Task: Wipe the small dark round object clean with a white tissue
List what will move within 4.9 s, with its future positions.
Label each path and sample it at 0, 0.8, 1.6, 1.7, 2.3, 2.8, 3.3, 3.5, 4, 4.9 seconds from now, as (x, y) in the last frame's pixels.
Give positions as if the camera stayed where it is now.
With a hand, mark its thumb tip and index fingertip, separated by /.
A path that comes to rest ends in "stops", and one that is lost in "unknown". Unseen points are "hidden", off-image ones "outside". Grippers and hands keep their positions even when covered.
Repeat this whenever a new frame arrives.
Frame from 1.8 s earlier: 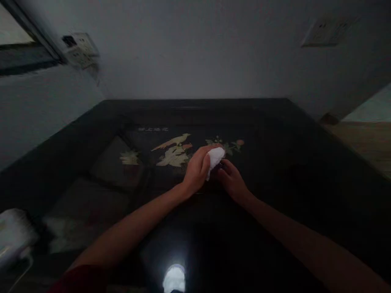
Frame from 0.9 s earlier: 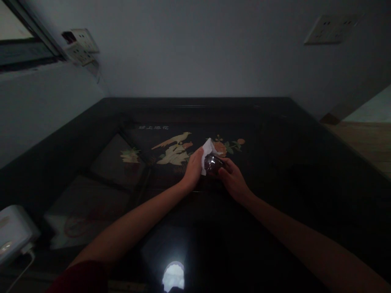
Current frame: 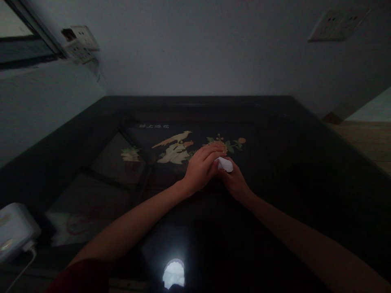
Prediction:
white tissue: (224, 164) (207, 150) (225, 163) (222, 160) (207, 149) (227, 164) (220, 161) (213, 156) (212, 156) (207, 151)
left hand: (219, 160)/(227, 156) (204, 145)/(212, 152) (219, 160)/(228, 156) (216, 156)/(225, 155) (203, 145)/(211, 151) (222, 163)/(228, 156) (215, 152)/(223, 154) (208, 147)/(217, 149) (205, 149)/(213, 143) (204, 146)/(213, 150)

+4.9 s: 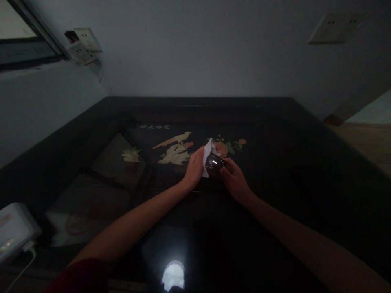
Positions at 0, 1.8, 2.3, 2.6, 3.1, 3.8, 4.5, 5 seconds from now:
white tissue: (208, 152) (207, 153) (224, 161) (212, 155) (208, 151) (224, 160) (206, 151) (202, 155)
left hand: (205, 147)/(214, 151) (203, 147)/(212, 153) (219, 159)/(226, 155) (209, 148)/(218, 150) (204, 147)/(213, 152) (219, 157)/(227, 156) (207, 150)/(217, 151) (203, 151)/(210, 150)

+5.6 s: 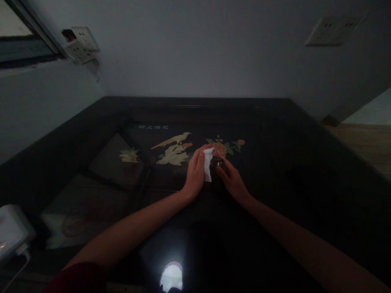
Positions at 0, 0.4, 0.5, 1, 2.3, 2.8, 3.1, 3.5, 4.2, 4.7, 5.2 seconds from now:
white tissue: (208, 162) (213, 163) (210, 161) (208, 158) (215, 159) (206, 154) (215, 158) (219, 161) (206, 155) (222, 167) (203, 155)
left hand: (203, 151)/(212, 147) (210, 152)/(218, 149) (207, 150)/(215, 148) (206, 152)/(214, 150) (214, 155)/(222, 153) (205, 147)/(213, 149) (213, 157)/(222, 151) (215, 160)/(225, 154) (204, 148)/(215, 149) (218, 163)/(227, 160) (203, 148)/(214, 149)
right hand: (216, 167)/(214, 153) (219, 166)/(216, 153) (221, 166)/(217, 153) (220, 167)/(210, 161) (216, 170)/(215, 161) (212, 174)/(210, 160) (211, 174)/(211, 164) (212, 173)/(213, 166) (213, 175)/(211, 162) (210, 175)/(214, 168) (213, 174)/(211, 163)

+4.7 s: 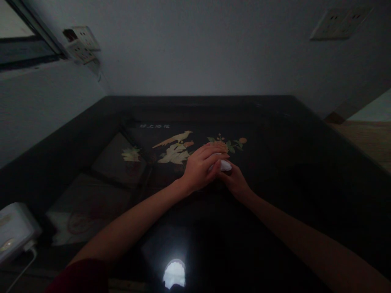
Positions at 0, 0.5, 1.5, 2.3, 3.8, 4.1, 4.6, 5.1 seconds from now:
white tissue: (224, 165) (205, 154) (222, 162) (208, 151) hidden (219, 160) (221, 161) (206, 150)
small dark glossy round object: (213, 165) (212, 166) hidden (214, 167) (213, 165) (219, 171) (216, 168) (213, 166)
left hand: (220, 161)/(229, 158) (204, 146)/(216, 147) (219, 158)/(226, 158) (205, 146)/(216, 148) unknown

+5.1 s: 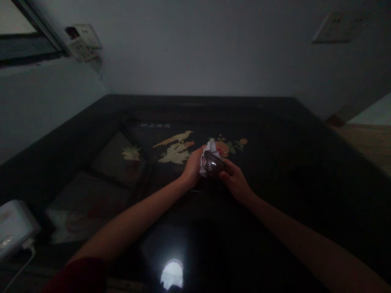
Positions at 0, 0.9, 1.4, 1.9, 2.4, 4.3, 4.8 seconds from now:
white tissue: (208, 151) (220, 158) (207, 150) (226, 161) (216, 157) hidden (226, 165)
left hand: (208, 145)/(218, 151) (217, 155)/(223, 157) (206, 145)/(217, 150) (222, 161)/(228, 155) (214, 152)/(222, 153) unknown

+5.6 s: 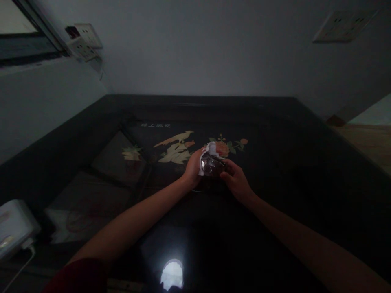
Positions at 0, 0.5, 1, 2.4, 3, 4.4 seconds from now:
white tissue: (208, 151) (225, 166) (214, 160) (220, 161) (210, 153) (208, 151)
left hand: (208, 148)/(215, 152) (220, 159)/(227, 162) (210, 150)/(221, 155) (218, 154)/(226, 158) (209, 147)/(217, 154) (209, 147)/(217, 147)

